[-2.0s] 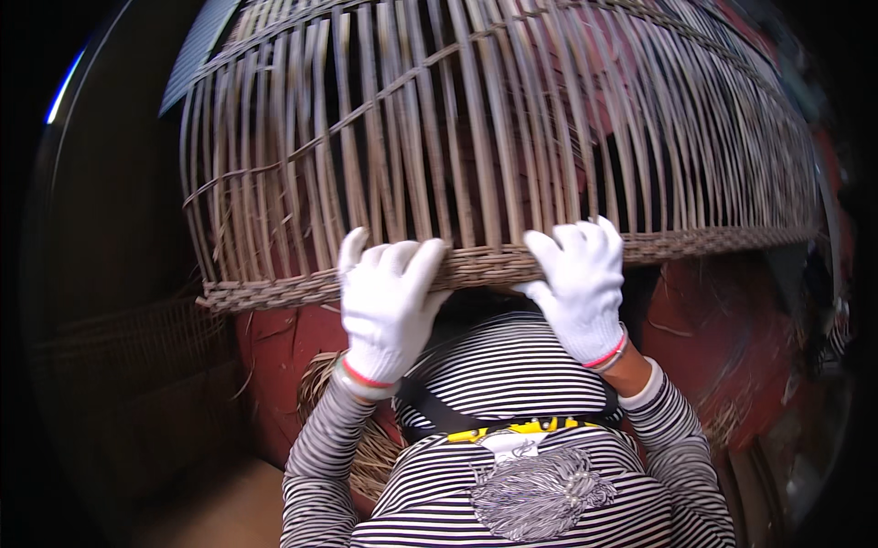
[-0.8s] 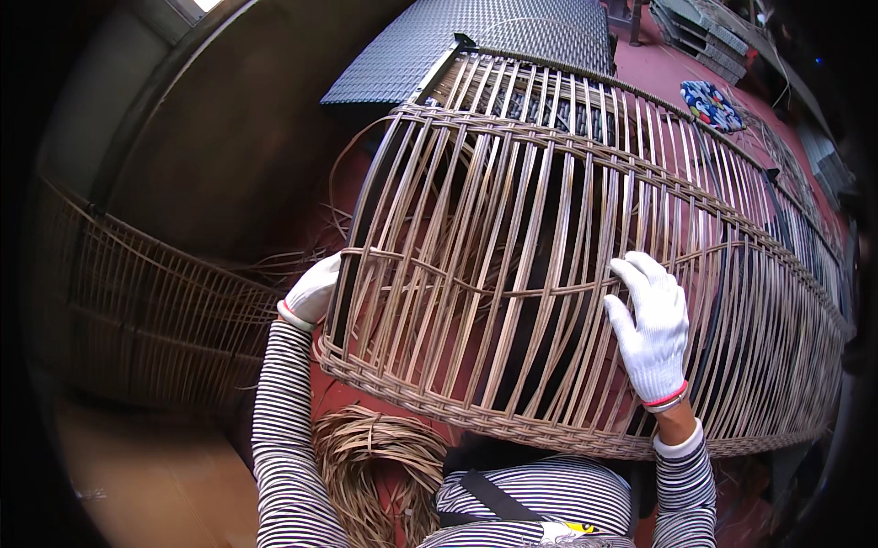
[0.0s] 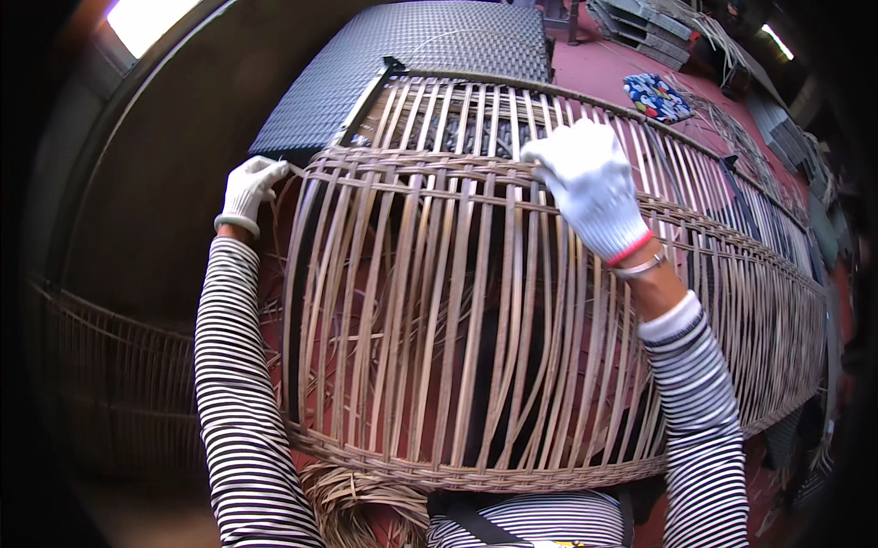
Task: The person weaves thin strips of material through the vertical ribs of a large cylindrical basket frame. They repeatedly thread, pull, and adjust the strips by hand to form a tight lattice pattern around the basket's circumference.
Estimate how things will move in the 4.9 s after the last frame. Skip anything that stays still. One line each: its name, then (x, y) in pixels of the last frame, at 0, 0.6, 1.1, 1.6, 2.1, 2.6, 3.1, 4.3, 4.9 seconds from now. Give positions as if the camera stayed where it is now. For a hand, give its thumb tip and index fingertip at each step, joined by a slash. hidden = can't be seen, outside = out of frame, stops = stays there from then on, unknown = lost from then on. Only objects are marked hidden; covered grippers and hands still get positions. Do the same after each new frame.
thin interlaced wicker strip: (514, 204) (600, 234) (617, 223) (573, 212) (571, 205) (605, 212) (668, 228) hidden hidden
left hand: (283, 166)/(281, 173) (275, 195)/(277, 207) (277, 195)/(290, 178) (416, 198)/(420, 187) (506, 213)/(506, 192) (333, 206)/(345, 199) (306, 197)/(313, 184) (383, 472)/(383, 484) (356, 494)/(365, 490)
right hand: (532, 177)/(532, 174) (658, 257)/(665, 242) (719, 266)/(720, 268) (708, 254)/(720, 249) (549, 226)/(556, 213) (734, 272)/(735, 276) (744, 271)/(745, 274) (509, 400)/(479, 383) (492, 411)/(467, 398)

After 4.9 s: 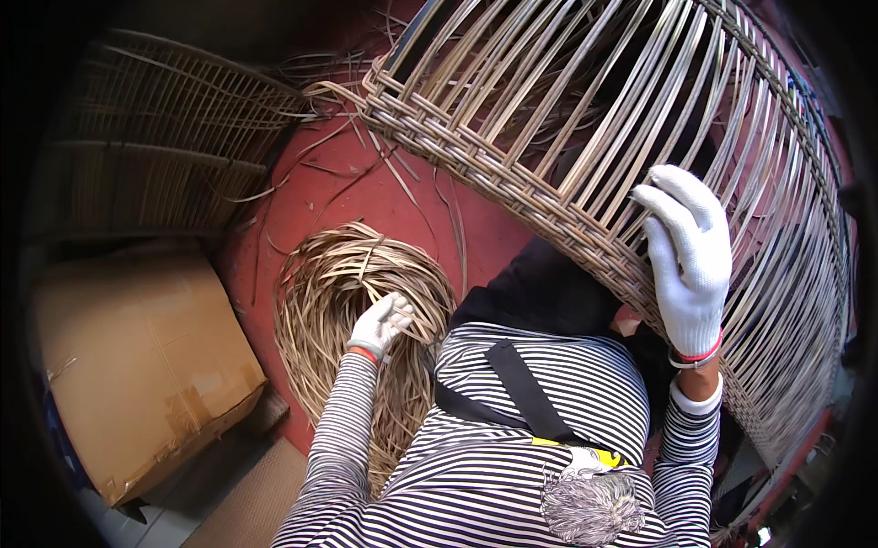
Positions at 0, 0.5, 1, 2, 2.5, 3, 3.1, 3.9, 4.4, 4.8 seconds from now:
large woven wicker frame: (672, 110) (672, 110) (672, 110) (686, 127) (727, 165) (666, 139) stops
pair of long brown wicker strips: (391, 308) (354, 154) hidden (673, 75) (701, 93) (714, 280) (724, 291) (742, 133) (691, 257) (635, 240)
left hand: (382, 295)/(392, 294) (159, 52)/outside unknown
right hand: (653, 222)/(647, 188) (394, 293)/(383, 299) unknown

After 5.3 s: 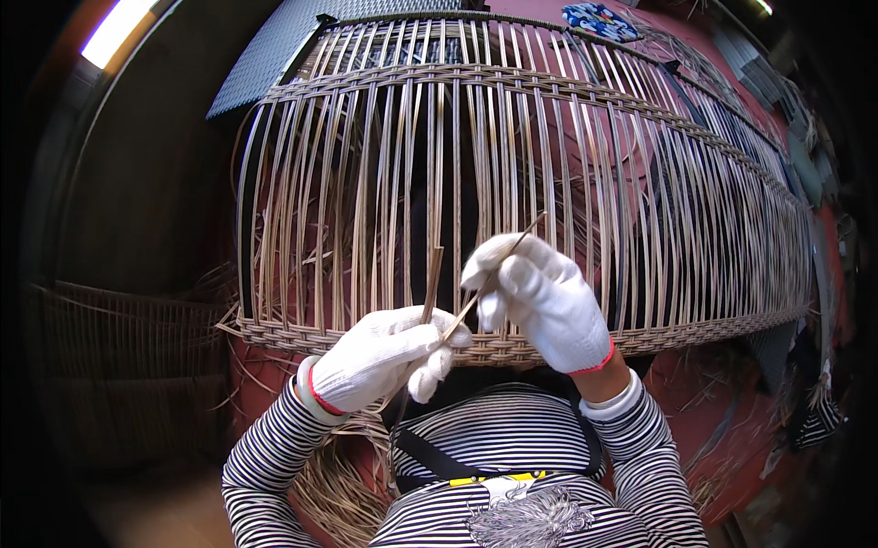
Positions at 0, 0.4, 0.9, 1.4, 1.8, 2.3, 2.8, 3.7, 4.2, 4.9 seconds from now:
pair of long brown wicker strips: (432, 336) (427, 352) (439, 356) (452, 353) (449, 347) (310, 278) (210, 203) (248, 211) (251, 215) (248, 206)
left hand: (442, 326)/(462, 338) (431, 324)/(465, 332) (441, 327)/(465, 337) (453, 338)/(483, 335) (440, 326)/(473, 336) (195, 352)/(199, 345) (122, 222)/(109, 145) (241, 225)/(249, 227) (240, 229)/(244, 226) (247, 212)/(254, 207)
right hand: (517, 270)/(472, 260) (439, 313)/(431, 289) (459, 307)/(446, 276) (477, 298)/(463, 261) (470, 302)/(473, 246) (581, 137)/(582, 120) (331, 100)/(335, 100) (271, 198)/(271, 185) (253, 192)/(284, 175) (253, 203)/(263, 199)

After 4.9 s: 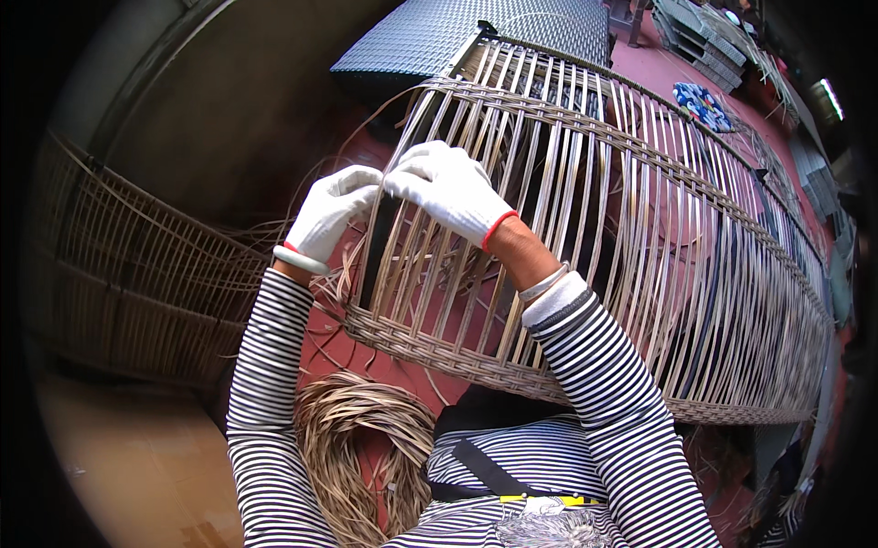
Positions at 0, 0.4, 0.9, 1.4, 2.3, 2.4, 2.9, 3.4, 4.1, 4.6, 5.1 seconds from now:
pair of long brown wicker strips: (381, 185) (386, 188) (420, 203) (413, 211) (446, 212) (448, 210) (477, 207) (496, 220) (528, 230) (543, 231) (593, 249)
left hand: (379, 190)/(386, 187) (380, 187)/(386, 184) (410, 209)/(421, 201) (406, 212)/(401, 202) (442, 211)/(435, 208) (440, 213)/(439, 204) (476, 207)/(468, 207) (478, 203)/(476, 184) (513, 224)/(521, 211) (552, 227)/(543, 228) (587, 247)/(594, 230)
right hand: (393, 185)/(399, 184) (377, 186)/(403, 195) (433, 197)/(441, 191) (429, 209)/(435, 186) (455, 211)/(463, 182) (456, 209)/(463, 193) (500, 212)/(508, 195) (538, 213)/(541, 213) (552, 223)/(548, 221) (568, 224)/(572, 203) (615, 244)/(619, 239)

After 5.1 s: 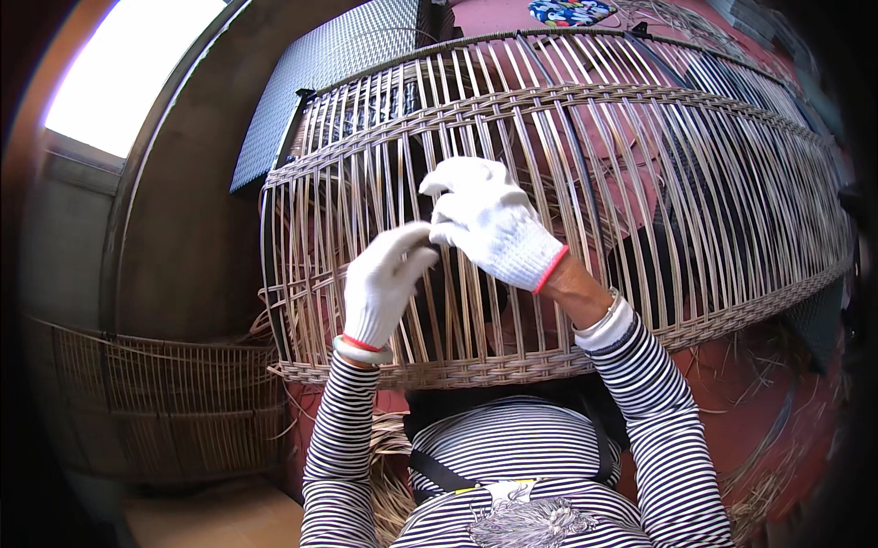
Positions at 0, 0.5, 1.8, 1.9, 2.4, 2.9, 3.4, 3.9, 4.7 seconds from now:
pair of long brown wicker strips: (418, 240) (433, 234) (507, 223) (486, 213) (511, 225) (509, 221) (569, 198) (564, 201) (575, 194)
left hand: (411, 241)/(410, 223) (424, 238)/(428, 231) (503, 225)/(505, 216) (492, 215)/(493, 218) (493, 215)/(493, 189) (531, 212)/(524, 221) (566, 203)/(563, 199) (565, 202)/(562, 199) (601, 187)/(589, 206)
right hand: (438, 222)/(448, 213) (443, 228)/(446, 222) (529, 210)/(531, 201) (523, 202)/(523, 185) (548, 209)/(552, 204) (548, 203)/(541, 176) (598, 186)/(599, 175) (580, 196)/(578, 186) (607, 177)/(605, 154)

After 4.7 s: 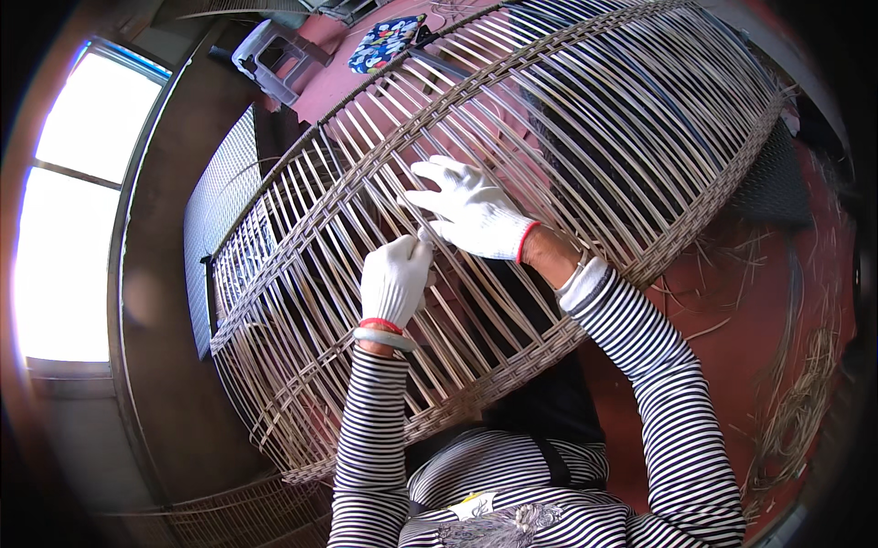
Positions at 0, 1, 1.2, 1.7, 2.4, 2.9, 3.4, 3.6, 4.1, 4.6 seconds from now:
large woven wicker frame: (453, 212) (453, 212) (453, 212) (453, 212) (453, 212) (435, 203) (446, 217) stops
pair of long brown wicker strips: (405, 260) (434, 215) (435, 219) (455, 225) (453, 226) (409, 268) (383, 321) (388, 323) (422, 309) (381, 314)
left hand: (423, 240)/(427, 260) (446, 215)/(446, 225) (443, 215)/(447, 228) (464, 236)/(459, 230) (467, 263)/(451, 238) (430, 410)/(432, 381) (358, 430)/(357, 402) (351, 407)/(344, 383) (509, 222)/(516, 217) (353, 341)/(345, 320)
right hand: (429, 224)/(418, 204) (463, 201)/(442, 169) (459, 203)/(438, 164) (464, 198)/(450, 179) (480, 200)/(477, 194) (641, 211)/(643, 209) (604, 305)/(604, 301) (614, 240)/(616, 244) (542, 198)/(540, 200) (606, 190)/(600, 200)

